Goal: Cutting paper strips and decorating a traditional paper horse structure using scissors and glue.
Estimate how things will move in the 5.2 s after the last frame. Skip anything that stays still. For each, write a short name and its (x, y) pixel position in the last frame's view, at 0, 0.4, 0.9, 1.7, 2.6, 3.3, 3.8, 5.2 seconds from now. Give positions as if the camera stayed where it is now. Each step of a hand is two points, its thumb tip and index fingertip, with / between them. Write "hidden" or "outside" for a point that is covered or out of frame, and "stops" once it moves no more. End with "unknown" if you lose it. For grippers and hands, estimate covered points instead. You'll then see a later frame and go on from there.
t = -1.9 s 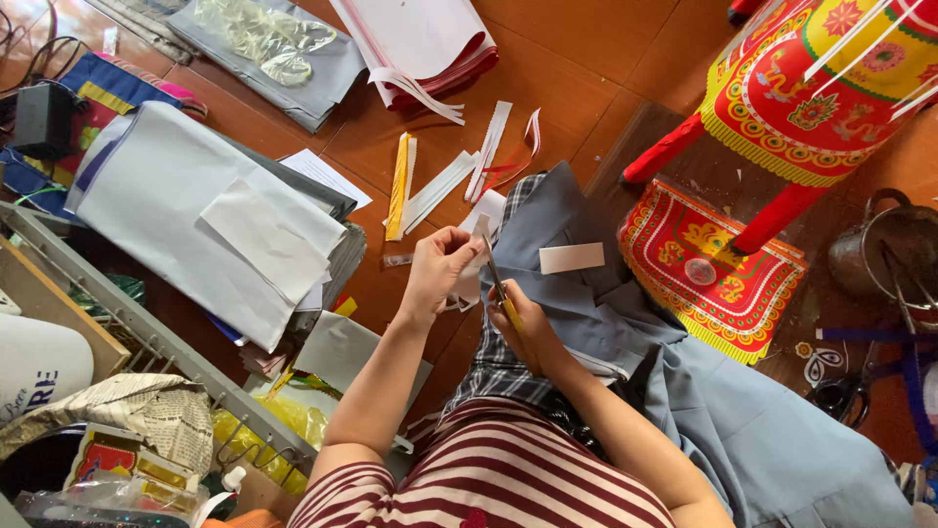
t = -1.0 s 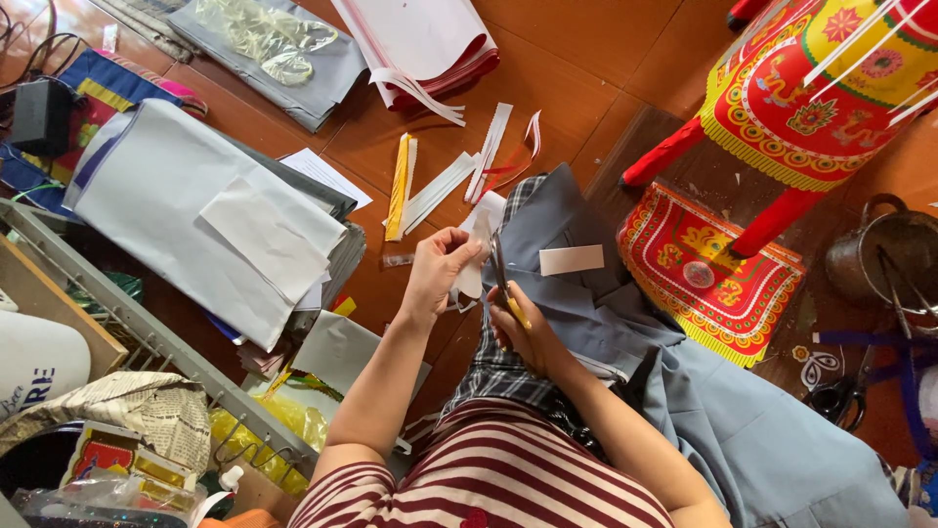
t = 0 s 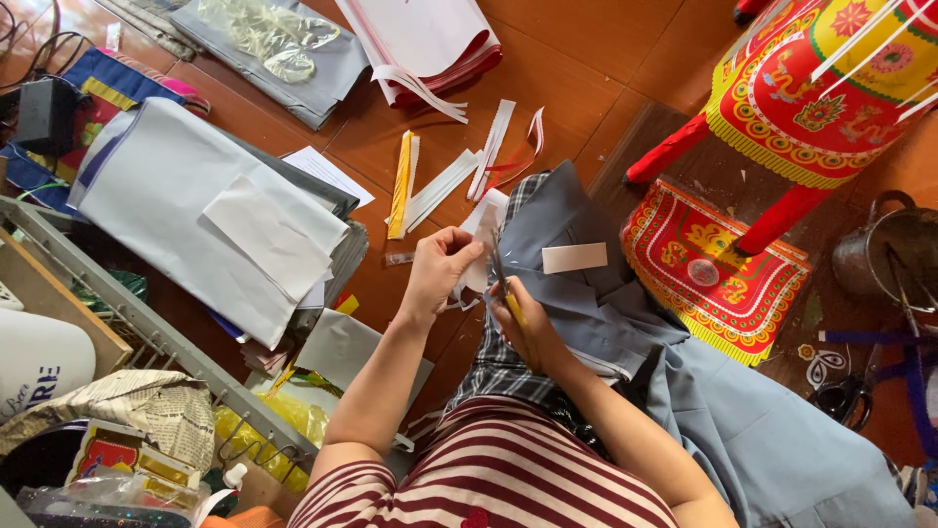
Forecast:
folded white paper with scalloped edge: (481, 252) (488, 256) (486, 253) (494, 243) (487, 213) (491, 214) (497, 219) (492, 209)
left hand: (484, 242)/(480, 243) (495, 247)/(491, 250) (490, 243)/(486, 243) (483, 267)/(480, 261) (485, 239)/(482, 242) (484, 241)/(478, 242) stops

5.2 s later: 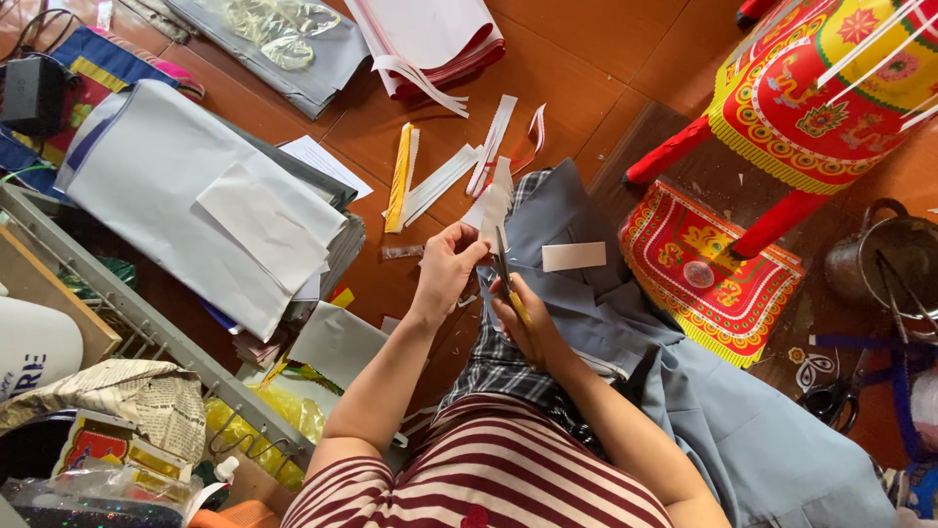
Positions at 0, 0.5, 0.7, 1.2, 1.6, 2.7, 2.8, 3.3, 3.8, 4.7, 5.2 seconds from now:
yellow-handled scissors: (510, 290) (513, 293) (512, 294) (514, 294) (505, 300) (510, 293) (510, 293) (516, 272) (507, 260) (506, 274) (504, 282)
folded white paper with scalloped edge: (495, 204) (503, 208) (500, 209) (506, 218) (474, 191) (500, 215) (501, 215) (459, 193) (462, 236) (489, 219) (480, 223)
left hand: (489, 243)/(487, 241) (497, 248)/(494, 242) (489, 245)/(485, 243) (492, 254)/(491, 250) (480, 228)/(477, 230) (496, 251)/(490, 250) (494, 252)/(488, 250) (462, 227)/(460, 229) (464, 237)/(453, 236) (487, 222)/(480, 222) (485, 221)/(472, 227)
right hand: (493, 302)/(493, 291) (494, 298)/(498, 302) (495, 302)/(496, 304) (501, 305)/(498, 297) (497, 310)/(496, 296) (496, 305)/(494, 295) (496, 304)/(495, 297) (498, 278)/(497, 267) (486, 270)/(492, 239) (487, 281)/(489, 273) (488, 290)/(485, 283)

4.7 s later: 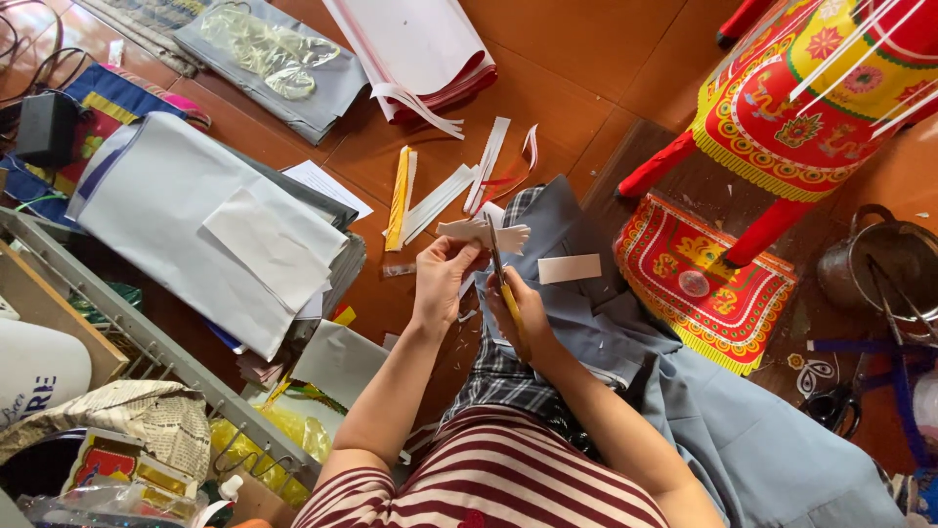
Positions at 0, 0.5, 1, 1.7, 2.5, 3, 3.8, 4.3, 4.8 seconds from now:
yellow-handled scissors: (504, 287) (503, 295) (501, 298) (500, 293) (501, 297) (509, 333) (646, 259) (616, 258) (564, 270)
folded white paper with scalloped edge: (485, 235) (474, 237) (461, 245) (499, 247) (489, 253) (419, 225) (436, 325) stops
folded white paper rectangle: (569, 268) (569, 268) (569, 268) (569, 268) (569, 268) (569, 268) (569, 268) (539, 216) (497, 233)
left hand: (484, 238)/(477, 238) (481, 236)/(470, 242) (450, 224)/(443, 224) (477, 235)/(473, 236) (470, 245)/(463, 246) (418, 238)/(414, 239) (531, 258)/(530, 252) (543, 232)/(536, 220) (504, 251)/(496, 248)
right hand: (486, 294)/(488, 287) (487, 304)/(484, 297) (490, 306)/(488, 300) (489, 295)/(487, 290) (488, 307)/(485, 302) (499, 332)/(504, 326) (630, 241)/(619, 266) (578, 263)/(590, 245) (529, 277)/(542, 256)

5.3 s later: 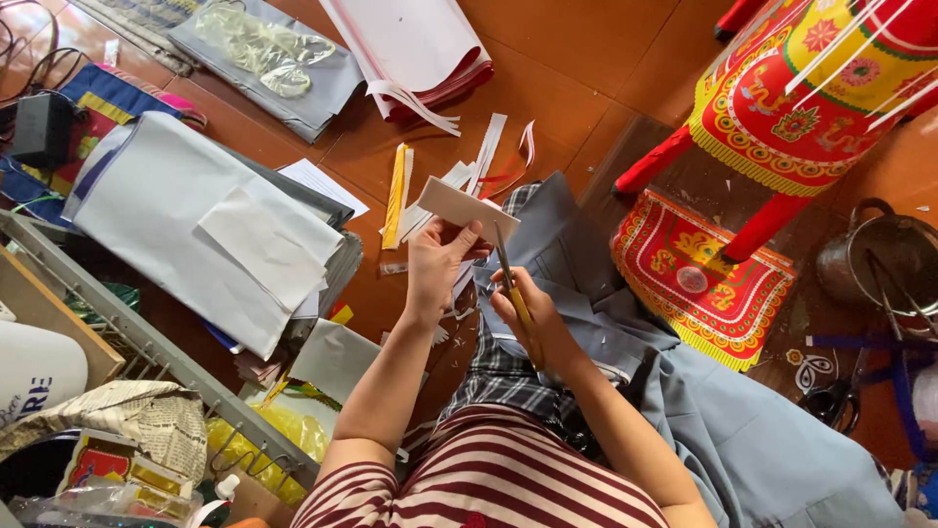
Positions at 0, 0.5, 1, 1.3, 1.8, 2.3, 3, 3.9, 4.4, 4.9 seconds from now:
folded white paper rectangle: (467, 211) (475, 214) (478, 216) (479, 214) (495, 236) (486, 226) (486, 213) (486, 218) (484, 225) (494, 223)
left hand: (481, 218)/(475, 224) (486, 222)/(480, 223) (502, 223)/(494, 222) (498, 222)/(491, 223) (516, 242)/(512, 244) (511, 231)/(507, 234) (516, 236)/(508, 236) (489, 250)/(486, 248) (484, 229)/(478, 233) (498, 220)/(494, 227)
right hand: (496, 292)/(495, 278) (499, 292)/(499, 279) (504, 295)/(503, 294) (500, 298)/(498, 293) (509, 288)/(503, 280) (508, 295)/(506, 282) (501, 298)/(503, 281) (491, 300)/(488, 294) (493, 306)/(491, 301) (498, 288)/(496, 284)

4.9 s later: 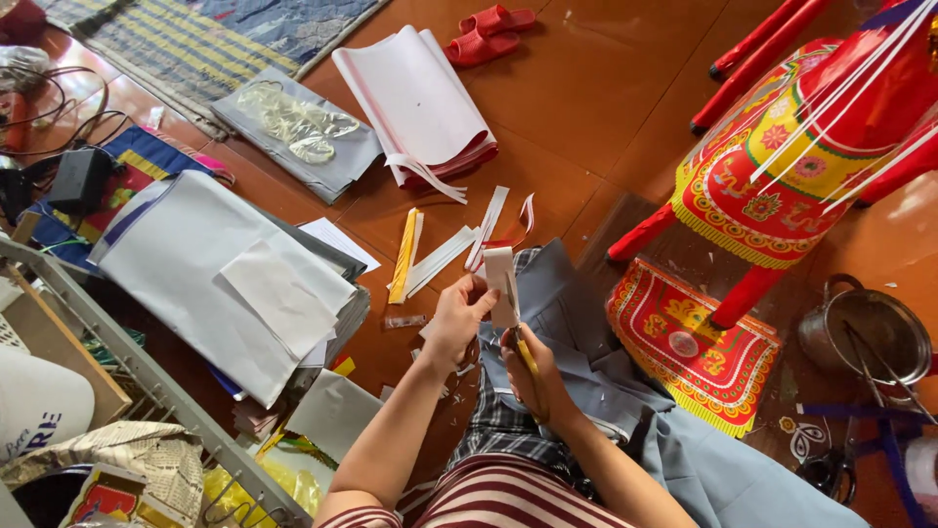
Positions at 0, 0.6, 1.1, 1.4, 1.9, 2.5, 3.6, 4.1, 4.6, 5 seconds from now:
yellow-handled scissors: (520, 345) (526, 346) (516, 341) (504, 342) (487, 350) (497, 354) (496, 368) (494, 369) (496, 364) (499, 357)
folded white paper rectangle: (501, 286) (511, 291) (499, 295) (487, 302) (465, 338) (488, 337) (439, 352) (434, 354) (437, 340) (468, 330)
left hand: (505, 284)/(501, 290) (497, 263)/(498, 276) (491, 267)/(494, 280) (482, 276)/(481, 293) (462, 297)/(458, 317) (481, 308)/(479, 312) (470, 330)/(469, 325) (464, 333)/(465, 332) (452, 325)/(451, 322) (478, 305)/(474, 303)
right hand: (502, 347)/(500, 343) (504, 346)/(500, 338) (494, 346)/(486, 341) (486, 354)/(481, 344) (471, 360)/(468, 356) (487, 350)/(479, 354) (489, 379)/(491, 380) (485, 380)/(486, 379) (487, 374)/(487, 373) (479, 367)/(483, 361)

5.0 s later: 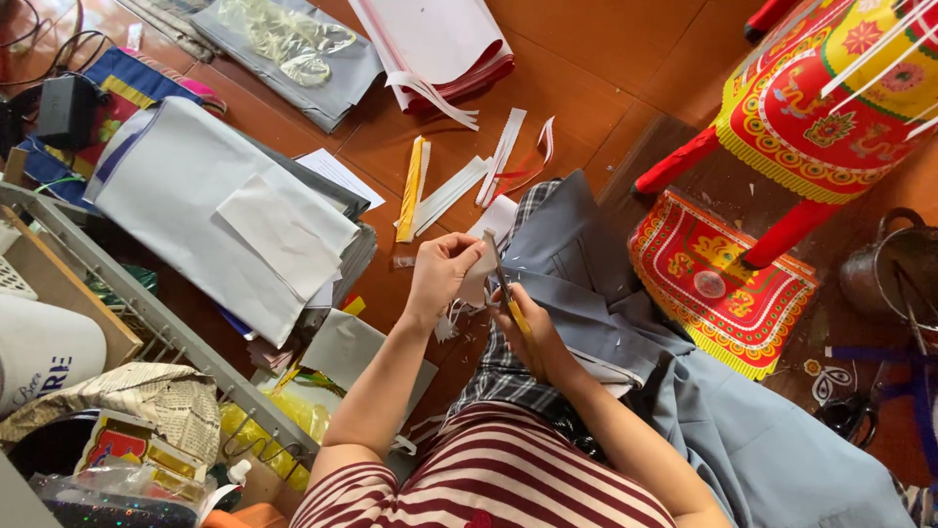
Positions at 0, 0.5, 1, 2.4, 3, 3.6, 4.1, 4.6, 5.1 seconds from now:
folded white paper rectangle: (476, 273) (488, 274) (486, 265) (495, 263) (490, 266) (496, 259) (496, 256) (499, 257) (486, 222)
left hand: (487, 245)/(484, 243) (503, 250)/(500, 247) (498, 248)/(495, 248) (503, 256)/(500, 255) (503, 261)/(501, 258) (507, 254)/(503, 258) (501, 251)/(498, 252) (502, 263)/(502, 260) (484, 241)/(481, 246)

